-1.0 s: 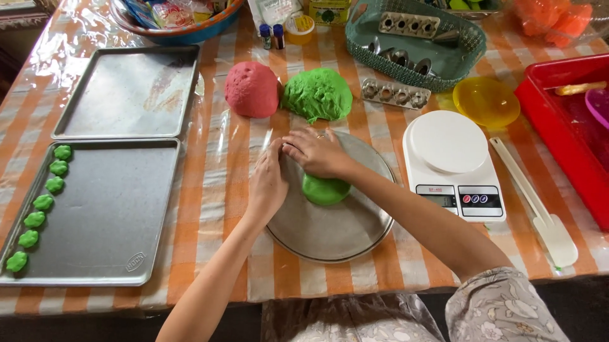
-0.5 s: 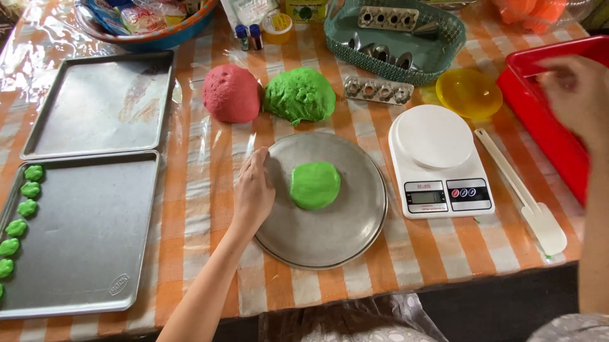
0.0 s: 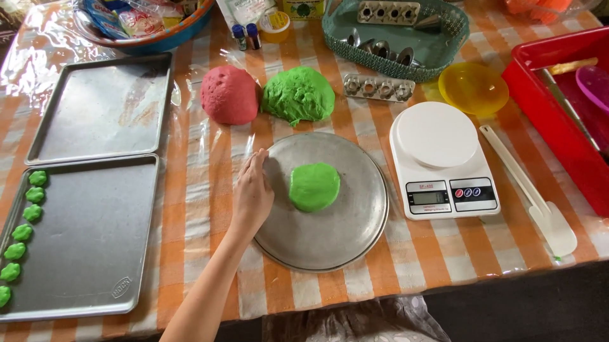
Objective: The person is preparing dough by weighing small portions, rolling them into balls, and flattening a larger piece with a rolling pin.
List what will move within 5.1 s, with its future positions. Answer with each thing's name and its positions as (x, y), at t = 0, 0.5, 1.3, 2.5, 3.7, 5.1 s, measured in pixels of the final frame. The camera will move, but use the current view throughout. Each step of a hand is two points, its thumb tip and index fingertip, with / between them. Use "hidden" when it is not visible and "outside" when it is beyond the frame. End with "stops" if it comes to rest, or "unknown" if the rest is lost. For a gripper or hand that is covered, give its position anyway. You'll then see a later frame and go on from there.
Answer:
steel rolling pin: hidden hidden (317, 187) (315, 168) (325, 193) (328, 214)
left hand: (258, 175)/(267, 154) (257, 177)/(268, 154) (282, 209)/(264, 195) (275, 161)/(267, 182) (308, 226)/(281, 201) (292, 225)/(288, 236)

